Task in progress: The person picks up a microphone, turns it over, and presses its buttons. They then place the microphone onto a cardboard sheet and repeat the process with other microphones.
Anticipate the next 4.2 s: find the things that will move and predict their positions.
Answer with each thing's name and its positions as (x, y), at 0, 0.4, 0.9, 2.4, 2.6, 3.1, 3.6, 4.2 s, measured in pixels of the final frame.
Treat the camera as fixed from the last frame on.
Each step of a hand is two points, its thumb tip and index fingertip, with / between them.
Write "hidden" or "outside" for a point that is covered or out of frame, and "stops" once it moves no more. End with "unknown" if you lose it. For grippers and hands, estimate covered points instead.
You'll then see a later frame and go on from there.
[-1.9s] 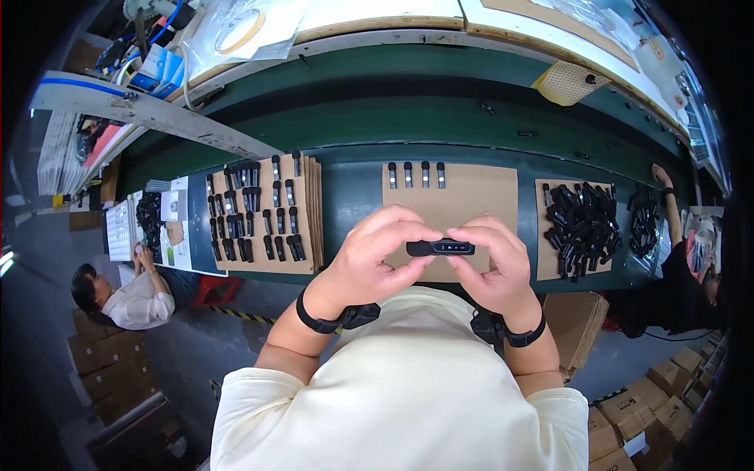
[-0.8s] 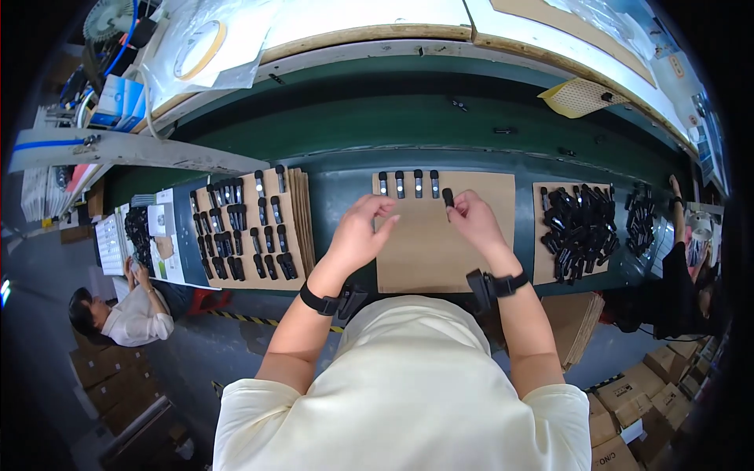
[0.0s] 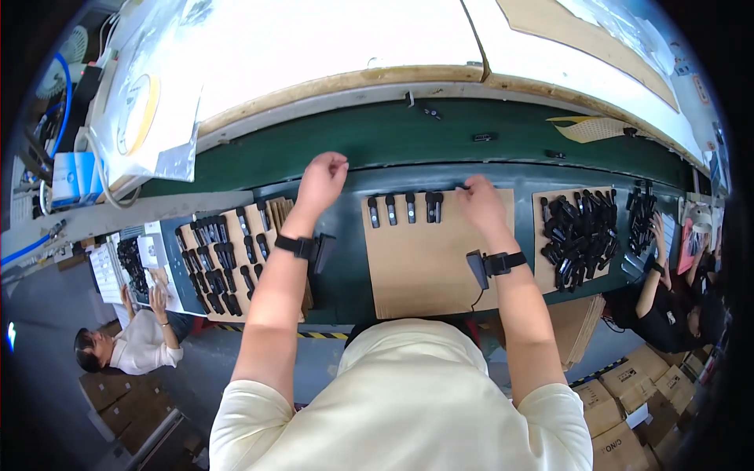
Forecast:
black clip-on microphone: (432, 113) hidden hidden (444, 339) (439, 321) (458, 210) (458, 201) (458, 207)
black clip-on microphone: (484, 137) hidden hidden (495, 345) (478, 322) (469, 211) (467, 203) (460, 278)
left hand: (345, 166)/(342, 161) (377, 131)/(374, 121) (370, 162)/(370, 149) (432, 345)/(430, 324) (431, 329)/(439, 308) (403, 273)/(402, 254) (394, 264)/(392, 249) (443, 301)/(445, 277)
right hand: (462, 192)/(471, 185) (475, 149)/(478, 142) (479, 161)/(480, 156) (462, 342)/(466, 335) (452, 327)/(454, 311) (456, 215)/(464, 211) (457, 205)/(466, 202) (482, 269)/(455, 260)

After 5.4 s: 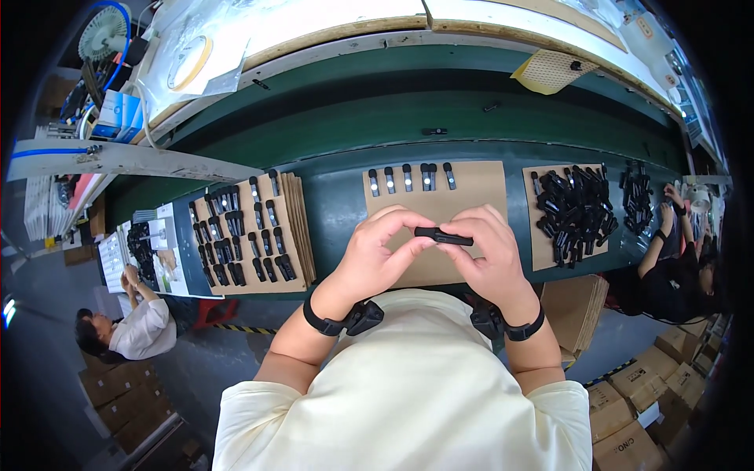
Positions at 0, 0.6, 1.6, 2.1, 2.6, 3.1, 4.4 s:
black clip-on microphone: (444, 237) (471, 179) (465, 173) stops
black clip-on microphone: (435, 131) (435, 131) (399, 131) (438, 178) (453, 231) (452, 245) (479, 173)
left hand: (429, 247)/(428, 228) (395, 172)/(392, 160) (392, 144)/(388, 137) (415, 200)/(416, 188) (426, 244)/(423, 224) (427, 249)/(423, 235) (354, 134)/(354, 132)
right hand: (445, 245)/(450, 225) (470, 189)/(477, 188) (471, 198)/(475, 186) (439, 202)/(440, 177) (445, 245)/(451, 223) (446, 253)/(453, 234) (480, 185)/(491, 180)

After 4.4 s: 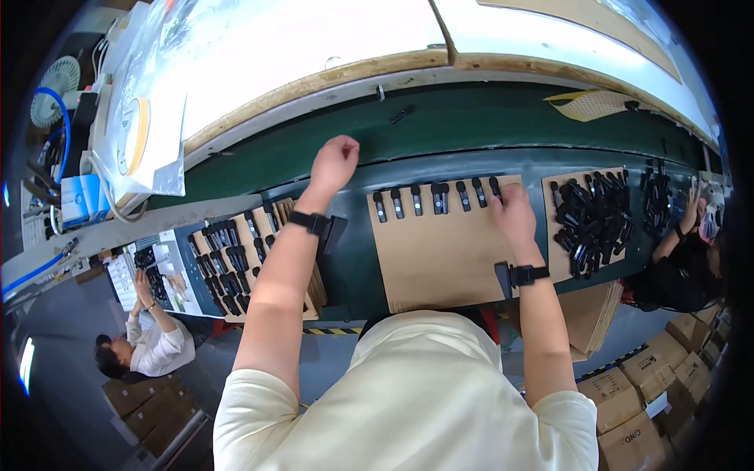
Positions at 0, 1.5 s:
black clip-on microphone: (402, 114) (381, 140)
left hand: (354, 149)/(354, 146) (375, 149)/(375, 143)
right hand: (496, 198)/(508, 191) (508, 281)/(511, 268)

